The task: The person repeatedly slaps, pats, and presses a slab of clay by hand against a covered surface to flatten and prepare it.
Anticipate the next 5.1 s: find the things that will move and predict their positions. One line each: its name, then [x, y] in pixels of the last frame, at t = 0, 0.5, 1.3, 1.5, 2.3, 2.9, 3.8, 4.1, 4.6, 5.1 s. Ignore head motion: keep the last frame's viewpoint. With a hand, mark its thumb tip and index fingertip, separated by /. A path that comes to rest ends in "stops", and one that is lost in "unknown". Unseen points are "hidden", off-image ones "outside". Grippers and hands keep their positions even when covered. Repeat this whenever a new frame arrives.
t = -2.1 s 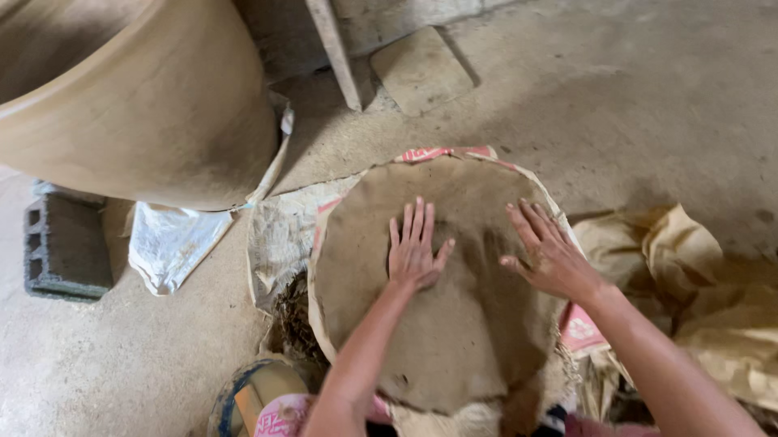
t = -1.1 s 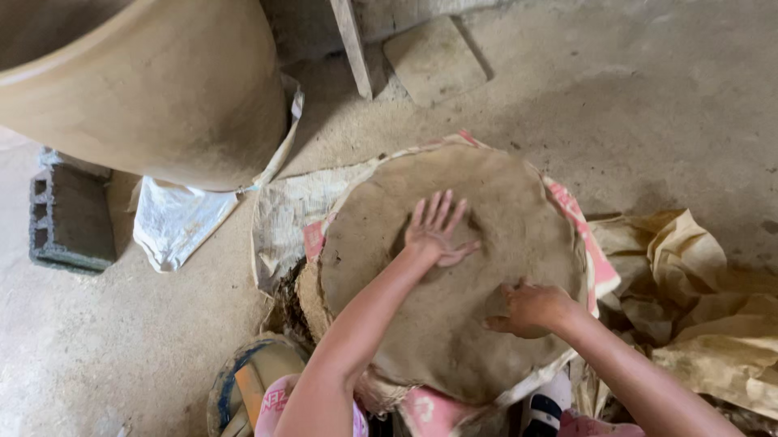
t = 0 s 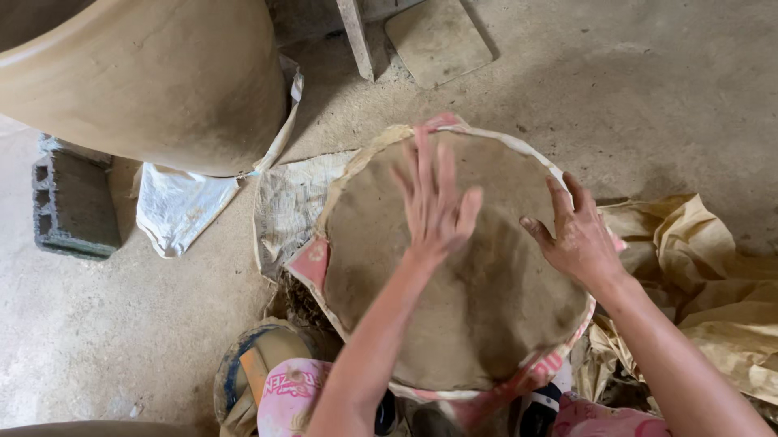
round clay slab on sack-covered turntable: [455, 261] [457, 259] [458, 261] [455, 260] [454, 258] [457, 252] [463, 244] [465, 255] stops
left hand: [482, 203]/[461, 159] [477, 212]/[459, 168] [484, 210]/[475, 167] [465, 234]/[450, 195] [473, 211]/[461, 168] [467, 236]/[456, 201] [468, 237]/[446, 198] [463, 205]/[441, 164] [459, 233]/[434, 195] [457, 228]/[438, 191]
right hand: [524, 224]/[552, 177] [527, 225]/[558, 174] [529, 219]/[566, 167] [530, 217]/[567, 162] [525, 222]/[561, 163] [510, 233]/[533, 177] [501, 243]/[505, 196] [500, 244]/[511, 190] [493, 250]/[502, 196] [482, 268]/[489, 217]

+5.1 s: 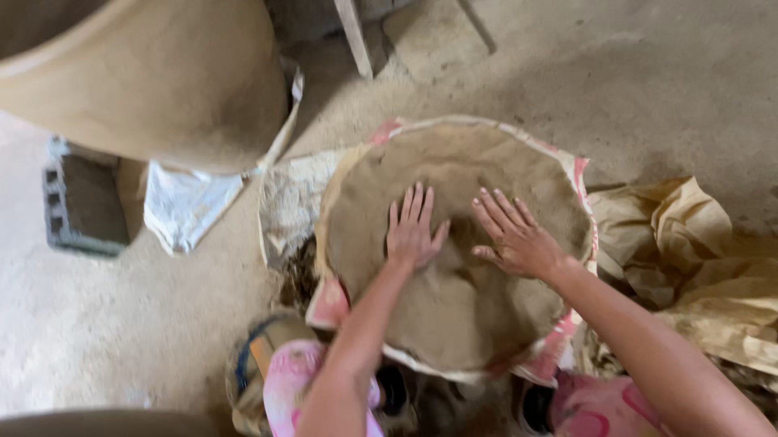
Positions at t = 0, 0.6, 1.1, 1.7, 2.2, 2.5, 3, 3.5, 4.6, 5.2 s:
left hand: [450, 215]/[430, 180] [450, 197]/[425, 160] [450, 200]/[426, 162] [450, 212]/[426, 179] [454, 206]/[430, 174] [453, 227]/[429, 196] [463, 222]/[442, 193] [468, 213]/[442, 180] [472, 224]/[452, 195] [471, 219]/[442, 186]
right hand: [476, 253]/[481, 203] [477, 255]/[488, 205] [476, 252]/[484, 208] [481, 268]/[488, 229] [485, 306]/[491, 235] [482, 303]/[490, 252] [488, 286]/[491, 224] [482, 259]/[492, 213] [494, 271]/[500, 222] [521, 254]/[503, 211]

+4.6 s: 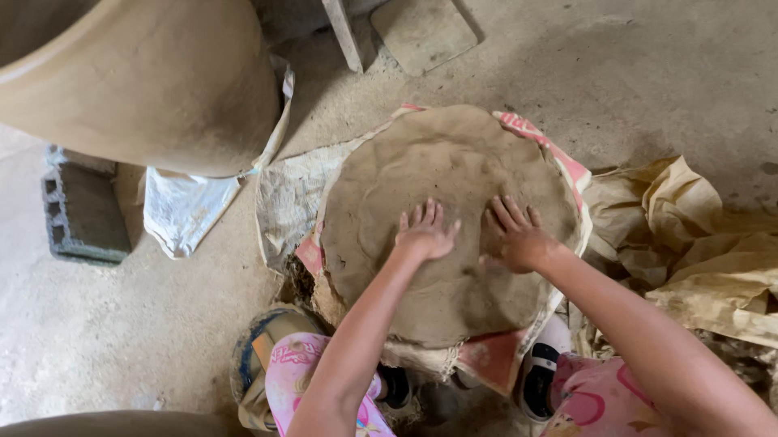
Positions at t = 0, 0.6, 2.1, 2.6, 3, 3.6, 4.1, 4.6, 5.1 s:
left hand: [460, 214]/[440, 186] [456, 209]/[426, 177] [463, 209]/[436, 179] [462, 206]/[431, 171] [470, 207]/[437, 171] [465, 231]/[440, 199] [472, 230]/[451, 201] [470, 225]/[455, 207] [469, 208]/[449, 176]
right hand: [485, 260]/[489, 211] [511, 241]/[491, 199] [500, 238]/[491, 218] [515, 250]/[501, 225] [508, 229]/[489, 210] [521, 267]/[506, 231] [528, 243]/[507, 203] [508, 252]/[500, 241] [495, 245]/[507, 212]

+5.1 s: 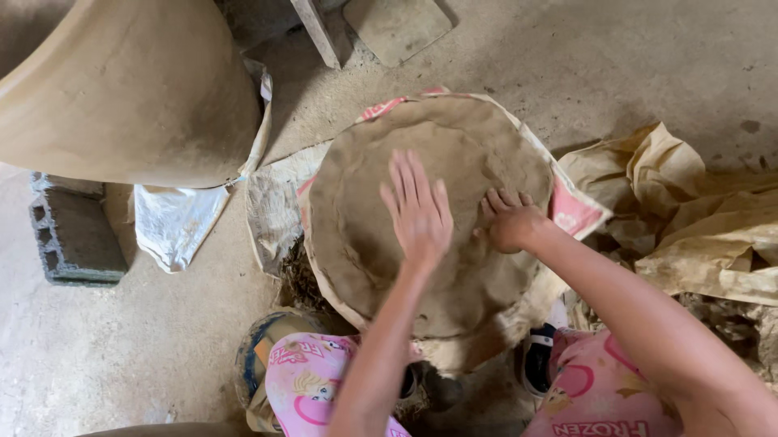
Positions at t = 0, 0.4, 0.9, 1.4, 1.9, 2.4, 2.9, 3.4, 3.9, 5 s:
round clay slab on sack-covered turntable: [430, 216] [430, 216] [435, 227] [434, 204] [434, 218] [434, 226] [411, 225] [414, 216] [422, 219] [431, 215]
left hand: [446, 200]/[425, 170] [413, 215]/[386, 192] [422, 233]/[403, 208] [416, 228]/[400, 203] [417, 224]/[403, 198] [418, 211]/[396, 184] [397, 210]/[372, 184] [399, 207]/[377, 180] [425, 229]/[404, 200] [425, 220]/[408, 198]
right hand: [476, 234]/[486, 202] [428, 202]/[450, 156] [426, 226]/[446, 186] [430, 215]/[452, 183] [424, 207]/[446, 175] [438, 201]/[462, 172] [419, 201]/[445, 155] [425, 198]/[448, 152] [429, 222]/[447, 178] [448, 198]/[467, 180]

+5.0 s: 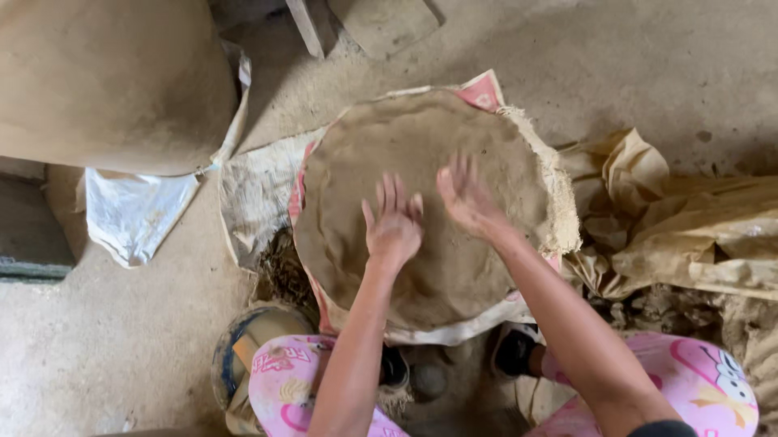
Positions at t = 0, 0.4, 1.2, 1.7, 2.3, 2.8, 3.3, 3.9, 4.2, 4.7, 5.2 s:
left hand: [416, 215]/[398, 193] [425, 217]/[406, 195] [426, 234]/[410, 206] [427, 220]/[409, 198] [421, 217]/[395, 189] [430, 232]/[413, 202] [424, 239]/[408, 210] [409, 213]/[388, 183] [415, 228]/[399, 196] [408, 231]/[388, 203] [406, 226]/[376, 196]
right hand: [443, 192]/[457, 176] [439, 204]/[470, 175] [440, 206]/[471, 174] [440, 203]/[469, 177] [440, 199]/[479, 154] [433, 212]/[457, 171] [429, 221]/[447, 186] [441, 190]/[463, 150] [423, 211]/[441, 173] [430, 213]/[452, 173] [434, 212]/[456, 169]

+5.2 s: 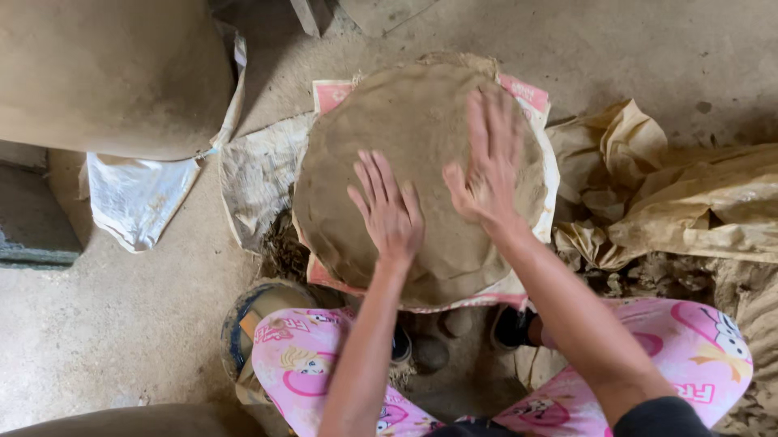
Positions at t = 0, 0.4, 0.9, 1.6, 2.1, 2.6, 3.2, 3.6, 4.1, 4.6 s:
round clay slab on sack-covered turntable: [421, 186] [421, 182] [427, 183] [435, 187] [426, 179] [420, 182] [422, 181] [424, 189] [428, 168] [422, 175]
left hand: [414, 199]/[385, 170] [421, 189]/[392, 159] [409, 200]/[386, 175] [426, 209]/[410, 182] [416, 200]/[388, 173] [419, 212]/[392, 184] [426, 217]/[407, 189] [428, 218]/[409, 189] [430, 215]/[413, 184] [425, 209]/[397, 185]
right hand: [440, 185]/[462, 142] [458, 166]/[480, 130] [438, 177]/[458, 134] [437, 194]/[451, 165] [453, 179]/[474, 139] [448, 188]/[485, 139] [440, 191]/[466, 153] [439, 200]/[464, 160] [443, 194]/[462, 157] [451, 182]/[460, 162]

